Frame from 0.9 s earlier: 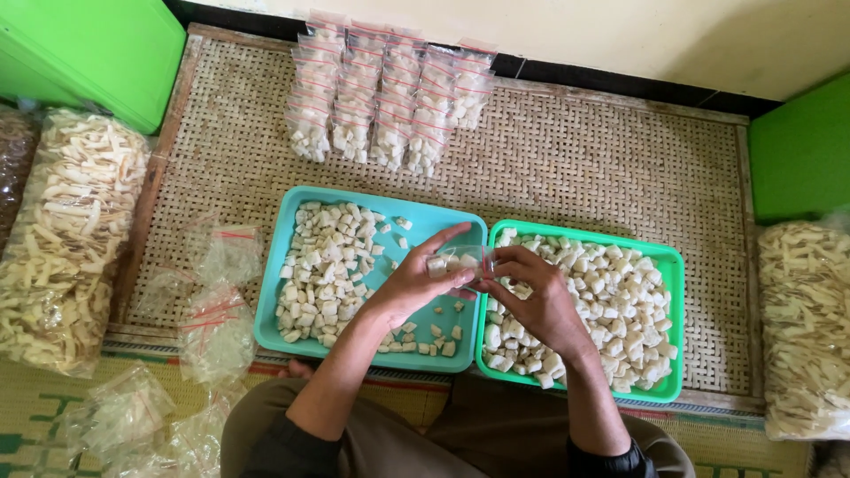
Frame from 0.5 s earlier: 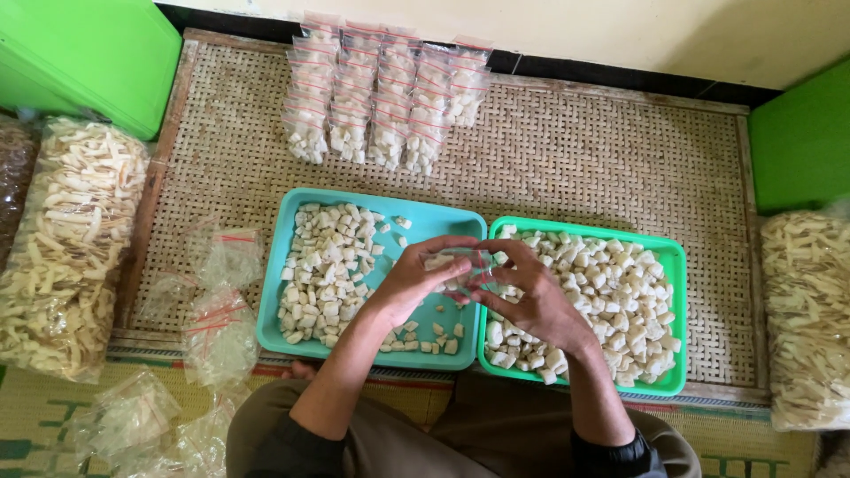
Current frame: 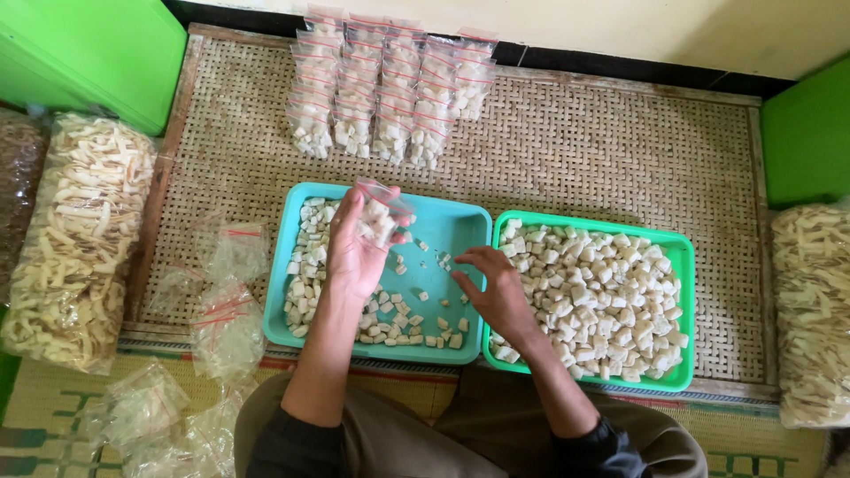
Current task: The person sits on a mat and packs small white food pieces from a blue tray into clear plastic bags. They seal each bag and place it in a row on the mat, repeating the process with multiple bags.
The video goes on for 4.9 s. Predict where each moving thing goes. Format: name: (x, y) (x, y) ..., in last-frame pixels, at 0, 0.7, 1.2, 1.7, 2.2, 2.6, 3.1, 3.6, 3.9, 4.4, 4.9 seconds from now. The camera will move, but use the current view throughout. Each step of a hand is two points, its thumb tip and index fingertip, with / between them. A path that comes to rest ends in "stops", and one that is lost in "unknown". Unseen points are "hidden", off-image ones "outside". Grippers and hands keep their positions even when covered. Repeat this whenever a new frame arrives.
small clear zip bag of white pieces: (380, 216) (337, 214) (335, 215) (401, 232) (424, 252) (426, 251) (445, 259) (455, 273) (451, 264) (456, 264) (458, 265)
small white food piece: hidden hidden hidden (455, 216) (446, 235) hidden hidden hidden hidden hidden hidden
left hand: (360, 193)/(374, 182) (301, 185)/(327, 179) (303, 188)/(322, 181) (377, 203)/(400, 199) (431, 229)/(439, 222) (429, 221)/(432, 218) (451, 257)/(451, 225) (461, 259)/(468, 252) (455, 249)/(463, 241) (458, 256)/(464, 243) (453, 250)/(461, 243)
right hand: (454, 275)/(455, 261) (381, 242)/(379, 235) (367, 237)/(374, 231) (455, 231)/(468, 221) (444, 248)/(459, 238) (431, 275)/(443, 240) (462, 252)/(455, 237) (465, 259)/(465, 247) (465, 252)/(470, 232) (466, 248)/(468, 246) (468, 248)/(470, 247)

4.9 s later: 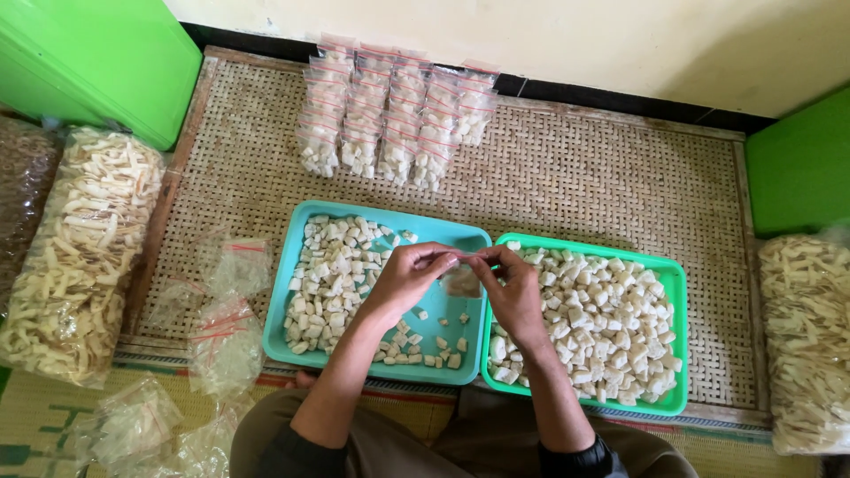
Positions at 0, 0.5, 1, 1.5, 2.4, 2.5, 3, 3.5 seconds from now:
small clear zip bag of white pieces: (461, 276) (460, 270) (460, 274) (466, 274) (484, 152) (481, 151) stops
left hand: (457, 261)/(464, 255) (455, 247)/(457, 241) (454, 250)/(459, 245) (455, 255)/(457, 247) (442, 262)/(449, 255) stops
right hand: (471, 260)/(472, 259) (477, 252)/(475, 257) (479, 253)/(475, 255) (483, 257)/(483, 254) (503, 145)/(498, 149) (499, 145)/(494, 142) (494, 144)/(490, 141) (488, 150)/(496, 141)

